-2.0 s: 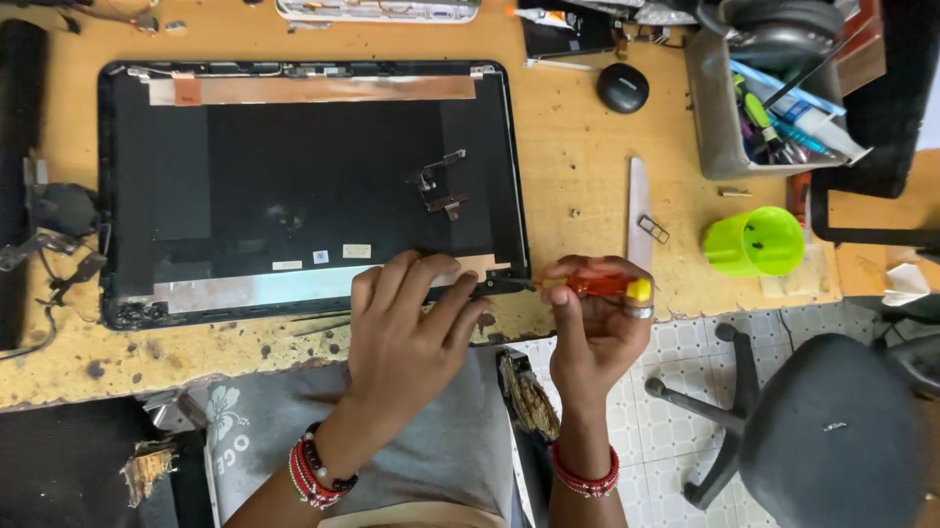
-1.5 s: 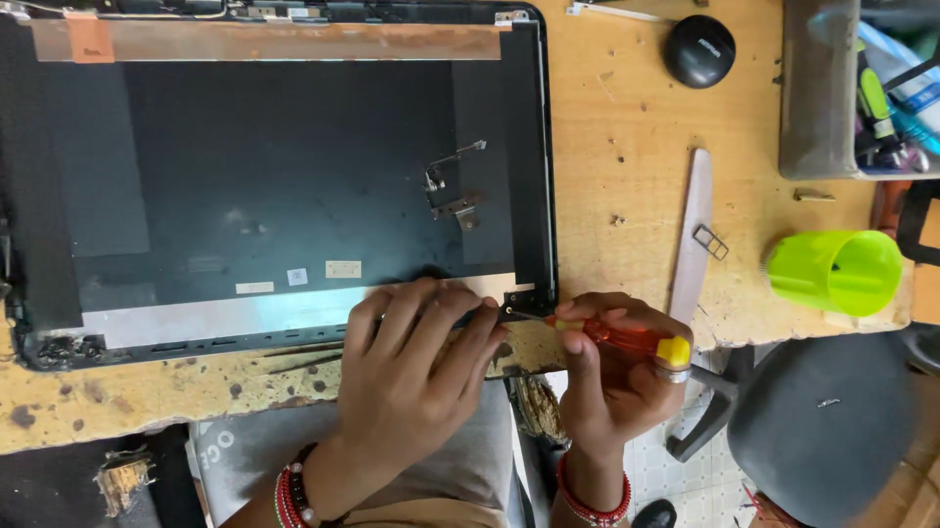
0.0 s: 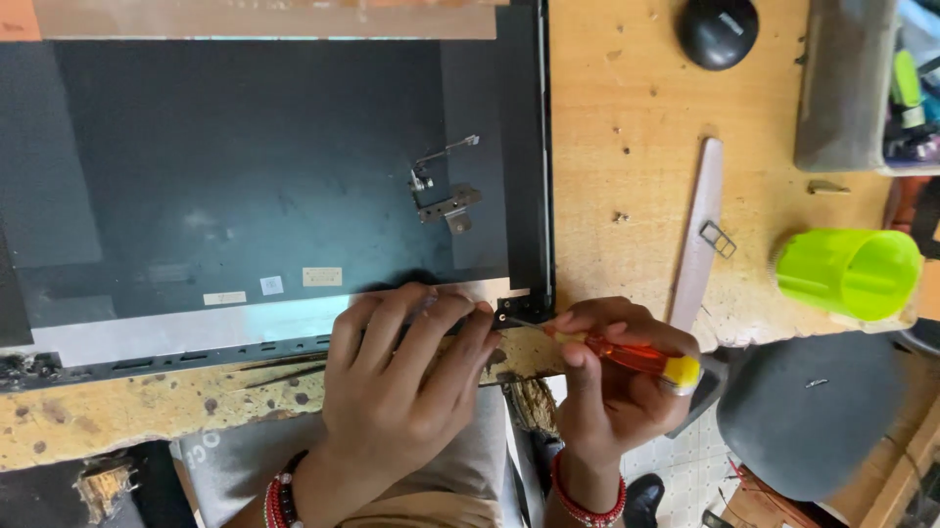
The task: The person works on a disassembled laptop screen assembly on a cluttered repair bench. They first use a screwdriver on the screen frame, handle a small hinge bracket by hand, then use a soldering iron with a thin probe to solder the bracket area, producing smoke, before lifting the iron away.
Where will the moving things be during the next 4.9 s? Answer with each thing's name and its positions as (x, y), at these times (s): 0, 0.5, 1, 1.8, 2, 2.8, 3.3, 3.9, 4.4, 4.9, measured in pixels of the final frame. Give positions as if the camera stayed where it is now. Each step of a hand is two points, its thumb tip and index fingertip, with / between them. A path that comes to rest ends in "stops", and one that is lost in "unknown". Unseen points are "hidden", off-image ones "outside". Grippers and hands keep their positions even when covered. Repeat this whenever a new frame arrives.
red screwdriver with yellow cap: (617, 352) (611, 345) (669, 350) (610, 317) (599, 306) (582, 327) (578, 321) (548, 326) stops
left hand: (490, 325)/(485, 316) (513, 353)/(508, 340) (505, 383)/(517, 373) (253, 450)/(254, 464) outside outside outside outside outside outside
right hand: (579, 340)/(617, 337) (590, 361)/(619, 357) (653, 360)/(711, 381) (603, 344)/(586, 322) (615, 336)/(612, 339) (623, 359)/(624, 344) (616, 362)/(605, 353) (384, 438)/(408, 447) outside outside

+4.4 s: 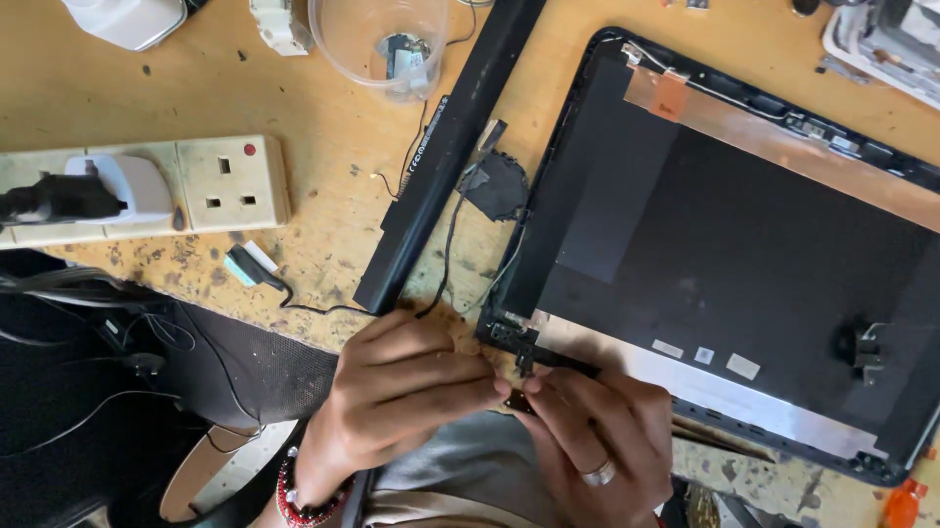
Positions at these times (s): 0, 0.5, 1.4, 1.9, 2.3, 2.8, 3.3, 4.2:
small metal hinge bracket: (521, 362) (522, 351) (523, 346) (524, 344) (523, 343) (520, 343) (518, 348) (522, 352)
left hand: (481, 400)/(501, 386) (498, 379)/(505, 375) (494, 378)/(503, 370) (495, 374)/(502, 367) (492, 376)/(502, 364) (487, 373)/(500, 367) stops
right hand: (506, 398)/(527, 381) (532, 393)/(526, 365) (545, 376)/(528, 361) (537, 374)/(527, 362) (534, 371)/(524, 363) (532, 376)/(524, 361) (532, 376)/(525, 364) (537, 380)/(536, 373)

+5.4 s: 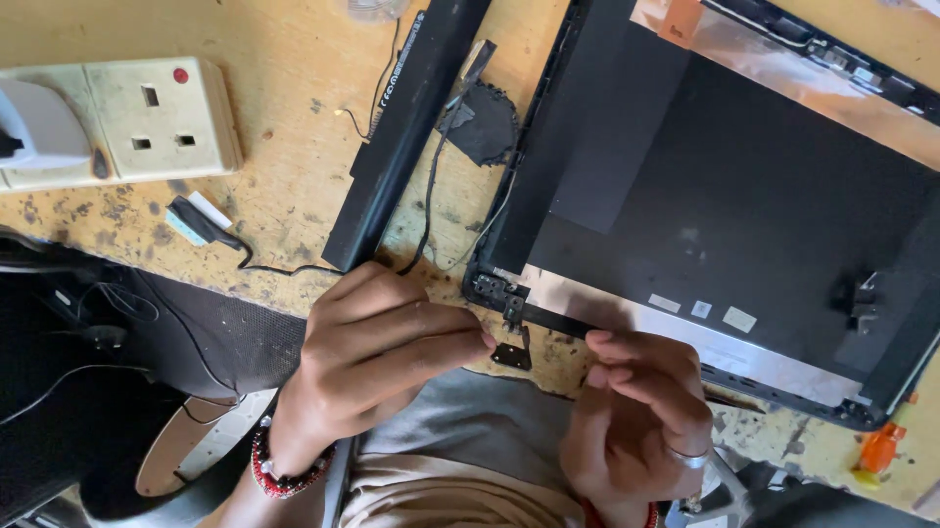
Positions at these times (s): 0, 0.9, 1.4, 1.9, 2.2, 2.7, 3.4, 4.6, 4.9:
small metal hinge bracket: (513, 317) (516, 320) (517, 326) (515, 328) (516, 328) (516, 328) (517, 329) (519, 347) (510, 373)
left hand: (452, 352)/(484, 342) (456, 357)/(492, 343) (458, 356)/(490, 346) (466, 356)/(490, 346) (458, 356)/(490, 346) (467, 352)/(488, 347) (461, 352)/(488, 345) (466, 372)/(487, 370) (440, 398)/(476, 399)
right hand: (608, 369)/(624, 382) (602, 362)/(611, 394) (545, 368)/(557, 370) (533, 361)/(537, 360) (533, 360)/(536, 361) (536, 359)/(536, 360) (533, 359)/(535, 359) (540, 370)/(543, 374) (563, 392)/(575, 385)

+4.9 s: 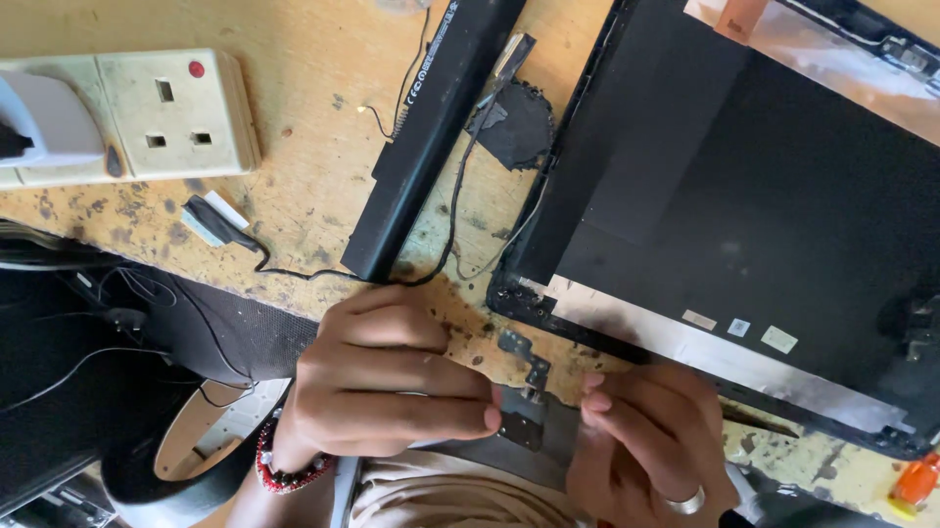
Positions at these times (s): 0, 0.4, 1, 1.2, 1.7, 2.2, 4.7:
small metal hinge bracket: (530, 387) (535, 282) (564, 190) (575, 181) stops
left hand: (460, 422)/(496, 419) (501, 374)/(515, 360) (532, 295)/(572, 270) (472, 403)/(486, 384) unknown
right hand: (585, 409)/(598, 402) (615, 415)/(609, 407) (669, 525)/(643, 501) (661, 517)/(641, 506) (638, 479)/(618, 463) (636, 459)/(624, 441) outside

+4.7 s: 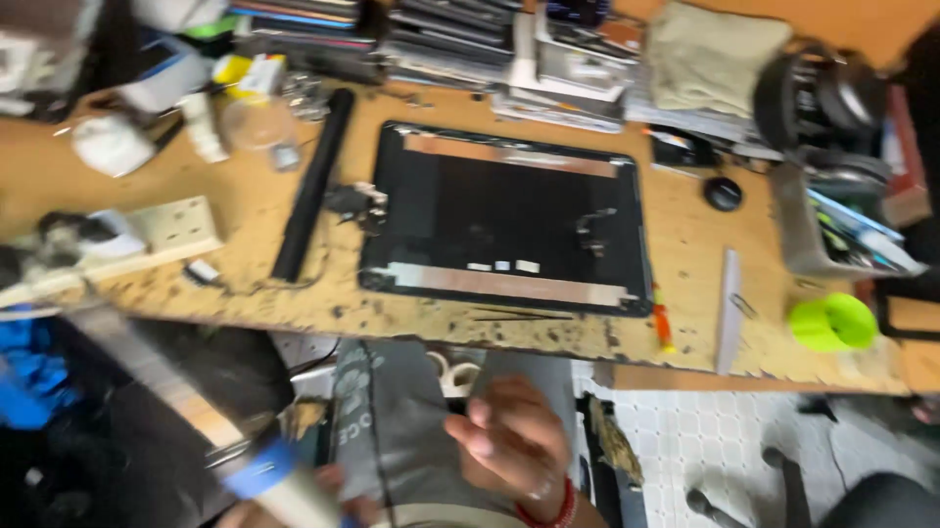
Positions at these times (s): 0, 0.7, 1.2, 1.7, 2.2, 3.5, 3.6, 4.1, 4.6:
blue and grey soldering iron: (253, 462) (509, 308) (475, 277) (456, 286) (452, 285) (460, 282) (461, 280) (512, 253) (620, 287)
thin black tweezers: (521, 315) (521, 315) (521, 315) (521, 315) (521, 315) (521, 315) (521, 315) (521, 315) (558, 325)
left hand: outside/(437, 514) (489, 410)/(495, 384) (323, 298)/(341, 283) (322, 306)/(347, 282) (323, 308)/(348, 284) (324, 306)/(349, 282) (323, 306)/(349, 282) (337, 313)/(348, 294) (525, 343)/(545, 318)
right hand: (451, 413)/(480, 435) (521, 356)/(534, 346) (484, 290)/(493, 290) (463, 290)/(497, 276) (456, 288)/(493, 275) (464, 286)/(498, 279) (463, 285)/(498, 280) (494, 298)/(527, 296) (598, 338)/(615, 335)

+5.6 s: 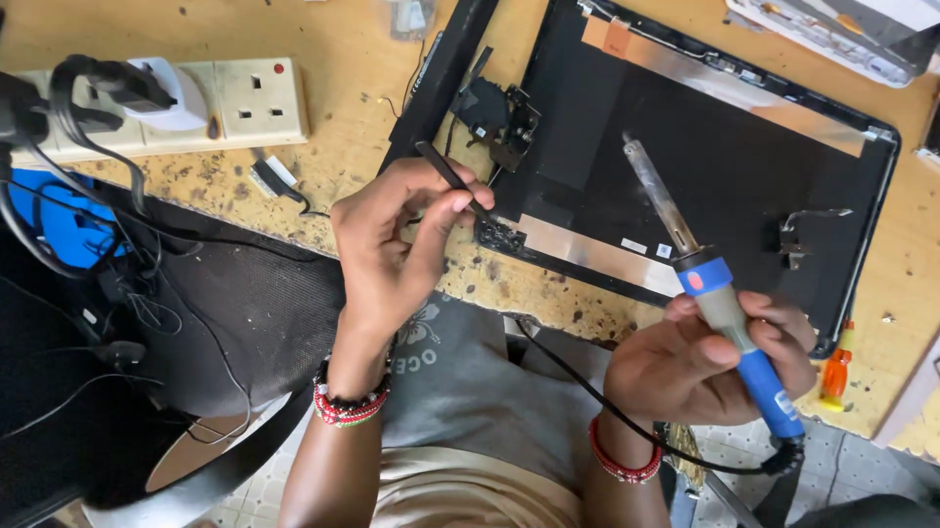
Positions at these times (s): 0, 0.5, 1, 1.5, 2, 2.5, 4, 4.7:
blue and grey soldering iron: (707, 279) (648, 295) (637, 285) (626, 288) (608, 278) (607, 276) (586, 263) (589, 262)
thin black tweezers: (458, 183) (454, 165) (457, 162) (457, 154) (454, 152) stops
left hand: (463, 192)/(465, 183) (460, 178)/(465, 173) (461, 172)/(471, 168) (463, 169)/(465, 165) (460, 170)/(462, 166) (462, 170)/(464, 163) (463, 166)/(463, 160) (457, 165)/(460, 157)
right hand: (732, 354)/(763, 332) (705, 345)/(728, 327) (691, 331)/(718, 316) (688, 321)/(715, 299) (647, 286)/(684, 288) (639, 279)/(678, 280) (616, 281)/(616, 265) (617, 282)/(620, 265)

